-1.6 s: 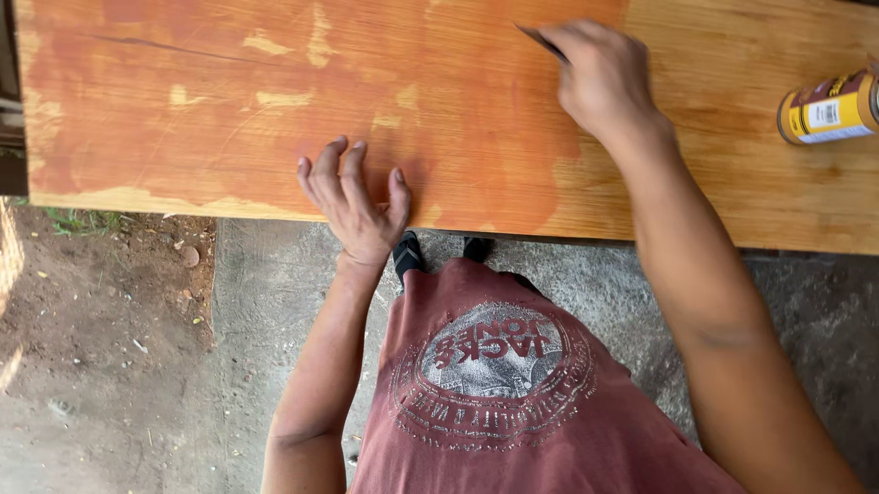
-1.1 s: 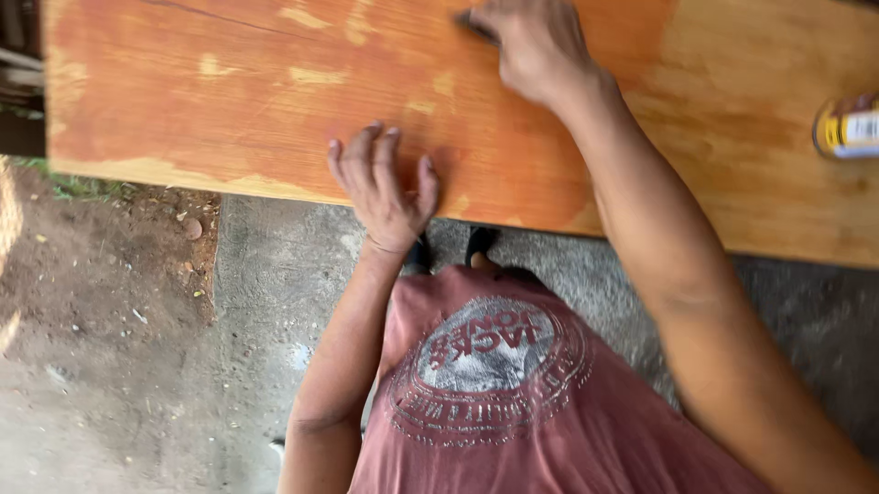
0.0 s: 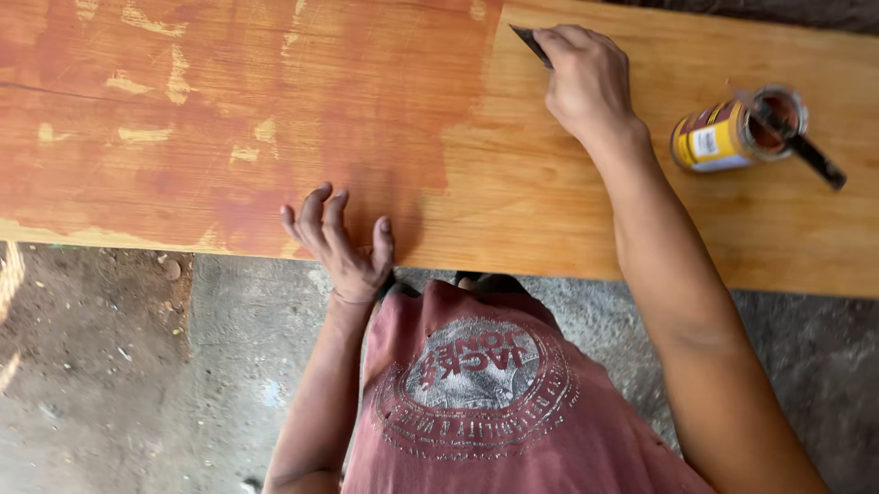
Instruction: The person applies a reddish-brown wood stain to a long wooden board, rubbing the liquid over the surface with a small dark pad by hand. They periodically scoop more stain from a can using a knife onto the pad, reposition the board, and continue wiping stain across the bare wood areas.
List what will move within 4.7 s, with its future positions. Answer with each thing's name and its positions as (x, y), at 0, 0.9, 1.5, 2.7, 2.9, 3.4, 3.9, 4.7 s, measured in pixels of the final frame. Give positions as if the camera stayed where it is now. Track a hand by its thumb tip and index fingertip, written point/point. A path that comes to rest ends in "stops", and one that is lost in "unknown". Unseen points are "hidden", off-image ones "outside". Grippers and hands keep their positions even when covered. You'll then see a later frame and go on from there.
dark square scraper pad: (533, 44) (498, 100) (477, 132) (480, 228) (481, 248) (458, 251) (469, 273) (474, 149)
left hand: (384, 215)/(342, 192) (394, 222)/(354, 197) (392, 221)/(354, 197) (388, 221)/(354, 198) (386, 220)/(353, 198) (385, 223)/(352, 199) (376, 233)/(353, 202) (379, 231)/(349, 201)
right hand: (563, 61)/(540, 31) (516, 27)/(515, 32) (514, 126)/(484, 114) unknown

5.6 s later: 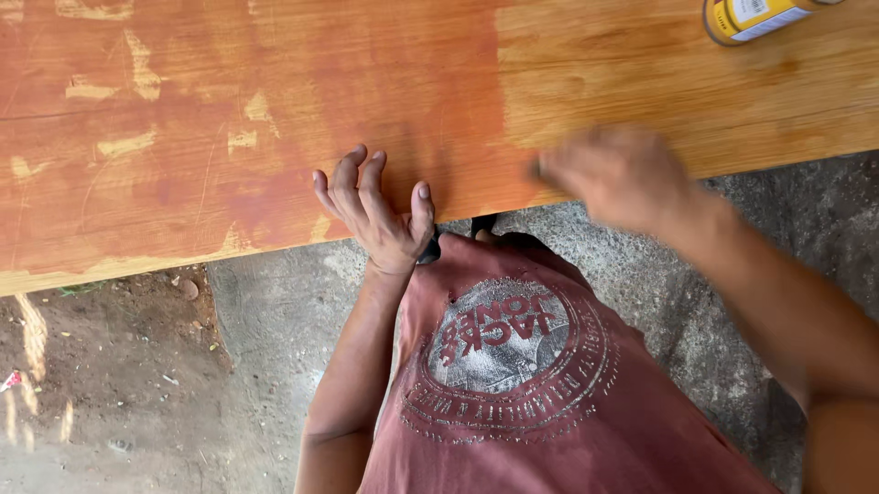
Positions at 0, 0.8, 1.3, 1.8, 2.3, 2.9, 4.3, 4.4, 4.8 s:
dark square scraper pad: (541, 170) (470, 81) (531, 176) outside outside outside (684, 127) (673, 120) (699, 61)
yellow can of wood stain: (758, 15) (758, 15) (758, 15) (758, 15) (758, 15) (758, 15) (798, 13) (835, 15) outside
left hand: (421, 180)/(377, 156) (414, 177)/(376, 156) (416, 180)/(374, 160) (414, 174)/(374, 156) (418, 171)/(377, 151) (411, 170)/(371, 150) (670, 168)/(664, 172) (665, 156)/(655, 155) (683, 89)/(675, 89)
right hand: (563, 174)/(544, 161) (486, 80)/(494, 76) (546, 173)/(518, 161) outside outside outside (770, 46)/outside (804, 54)/outside outside

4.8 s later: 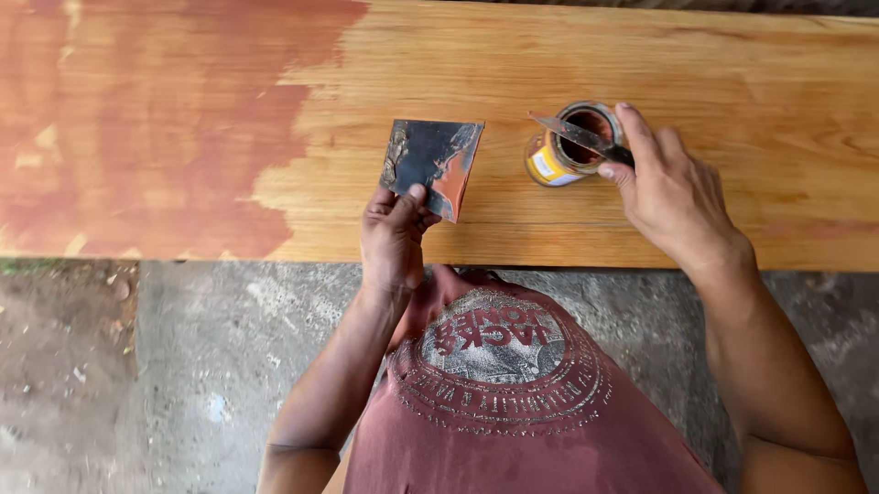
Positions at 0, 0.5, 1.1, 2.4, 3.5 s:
dark square scraper pad: (433, 166) (510, 127) (524, 110) (531, 111) (459, 187)
yellow can of wood stain: (571, 145) (571, 145) (571, 145) (571, 145) (701, 102)
black-handled knife: (591, 141) (617, 129) (686, 146) (596, 168) (720, 82)
left hand: (418, 187)/(412, 186) (484, 140)/(495, 130) (500, 124)/(510, 125) (496, 128)/(500, 135) (421, 199)/(436, 204)
right hand: (610, 169)/(635, 107) (655, 141)/(658, 137) (736, 147)/(737, 151) (620, 204)/(624, 180) (685, 114)/(741, 52)

